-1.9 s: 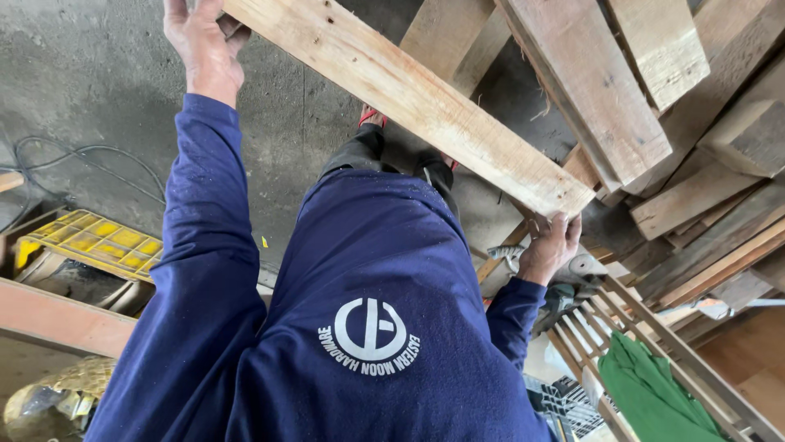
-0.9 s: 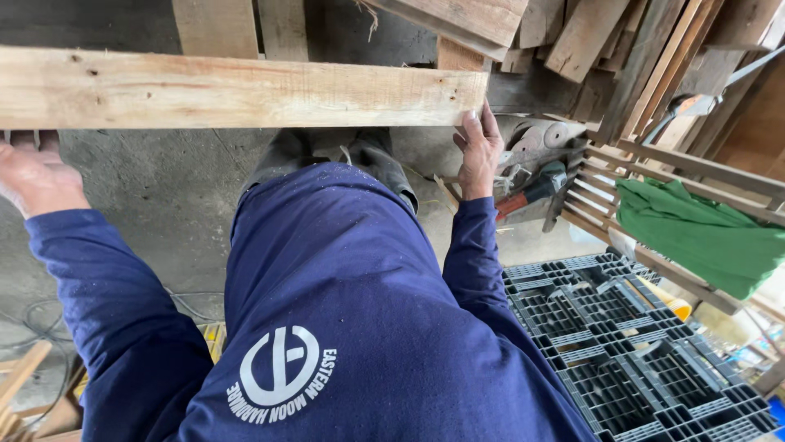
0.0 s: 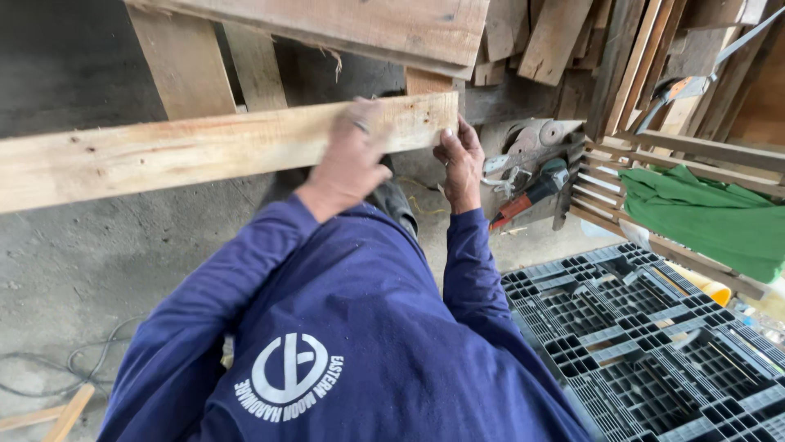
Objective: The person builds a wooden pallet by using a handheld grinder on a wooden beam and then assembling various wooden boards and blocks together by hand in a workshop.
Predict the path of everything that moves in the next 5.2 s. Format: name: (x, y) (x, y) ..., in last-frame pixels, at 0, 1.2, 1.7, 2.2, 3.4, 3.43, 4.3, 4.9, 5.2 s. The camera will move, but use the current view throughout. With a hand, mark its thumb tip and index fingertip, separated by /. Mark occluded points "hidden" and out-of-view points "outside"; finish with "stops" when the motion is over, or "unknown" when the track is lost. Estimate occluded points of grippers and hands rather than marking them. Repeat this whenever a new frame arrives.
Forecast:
pale wide wooden plank: (196, 147) (244, 158) stops
light tan rough-sawn plank: hidden (671, 14) outside outside outside outside outside outside outside
left hand: (387, 172)/(389, 126) (536, 69)/(536, 8) (649, 74)/(642, 41) outside (682, 32)/outside (686, 33)/outside (637, 9)/outside (469, 57)/(468, 37) (305, 40)/(285, 2)
right hand: (447, 132)/(453, 116) (653, 81)/(682, 61) (730, 68)/(737, 55) (679, 51)/(674, 38) (722, 36)/outside (725, 37)/outside (602, 92)/(652, 37) (475, 92)/(511, 24) (340, 96)/(339, 76)

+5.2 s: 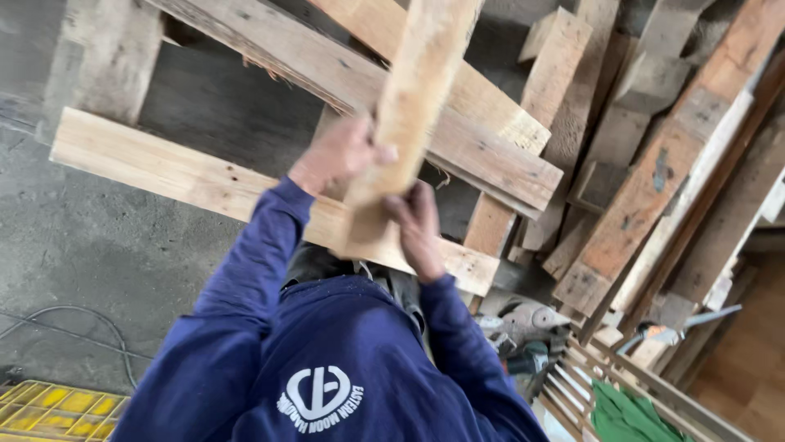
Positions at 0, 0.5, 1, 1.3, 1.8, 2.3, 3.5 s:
pale wide wooden plank: (251, 196) (251, 196) (251, 196) (204, 222) (202, 261) (239, 255) (283, 138)
light tan rough-sawn plank: (417, 86) (329, 110) (293, 133) (294, 135) (274, 177) (293, 194) (350, 149)
left hand: (396, 156)/(396, 127) (311, 171)/(283, 157) (308, 183)/(321, 195) (284, 234)/(285, 228) (245, 262)/(248, 257) (248, 253)/(250, 249) (309, 173)/(319, 167)
right hand: (391, 201)/(397, 187) (371, 165)/(378, 148) (378, 167)/(376, 152) (379, 175)/(377, 159) (369, 204)/(367, 188) (361, 210)/(360, 196) (382, 224)/(385, 200)

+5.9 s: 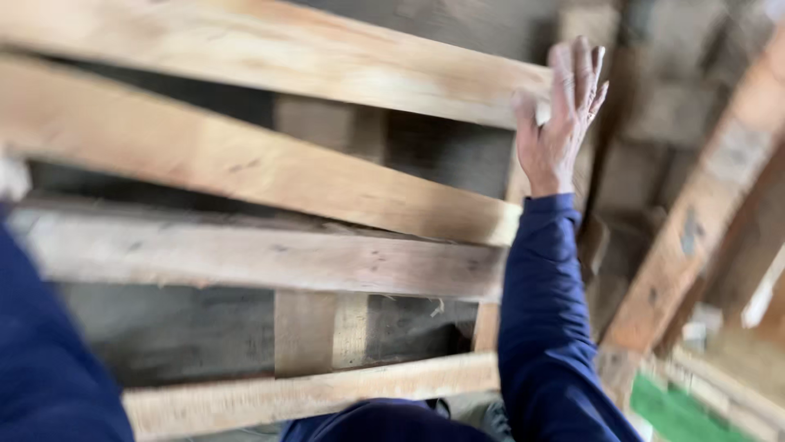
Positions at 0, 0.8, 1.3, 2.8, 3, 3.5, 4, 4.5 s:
pale wide wooden plank: (258, 49) outside (407, 13) hidden hidden hidden hidden hidden
light tan rough-sawn plank: (307, 393) (307, 393) (307, 393) (307, 393) (307, 393) (331, 288) (348, 291) (344, 293)
right hand: (511, 107)/(552, 61) (610, 81)/(612, 70) (617, 80)/(601, 74) (612, 199)/(616, 179) (544, 250)/(540, 242) (496, 249)/(490, 234) stops

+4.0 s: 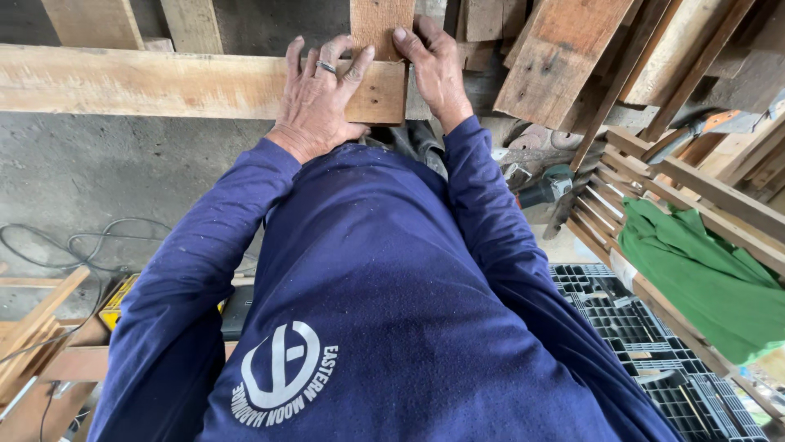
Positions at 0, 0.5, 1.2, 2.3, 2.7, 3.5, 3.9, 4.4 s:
light tan rough-sawn plank: (166, 85) (160, 90) (180, 76) (209, 53) (210, 50) (242, 43) (158, 42) (190, 42)
left hand: (365, 135)/(372, 49) (364, 134)/(371, 56) (372, 127)/(386, 53) outside outside (150, 118)/(135, 84) (122, 158)/(78, 127) (119, 134)/(84, 71)
right hand: (400, 34)/(398, 24) (400, 30)/(395, 24) (420, 29)/(419, 16) (408, 105)/(412, 103) (409, 123)/(409, 119) (398, 107)/(402, 103) (413, 113)/(416, 106) (437, 120)/(435, 125)

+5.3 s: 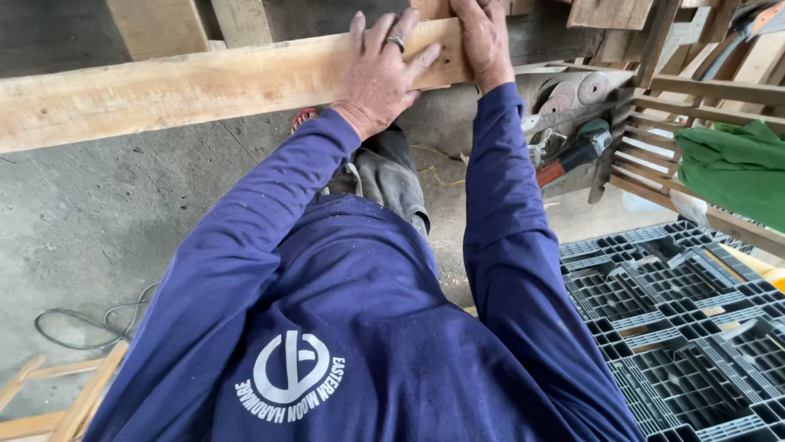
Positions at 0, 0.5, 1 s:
light tan rough-sawn plank: (221, 83) (220, 95) (244, 86)
left hand: (418, 98)/(435, 47) (410, 117)/(430, 75) (403, 102)/(427, 61)

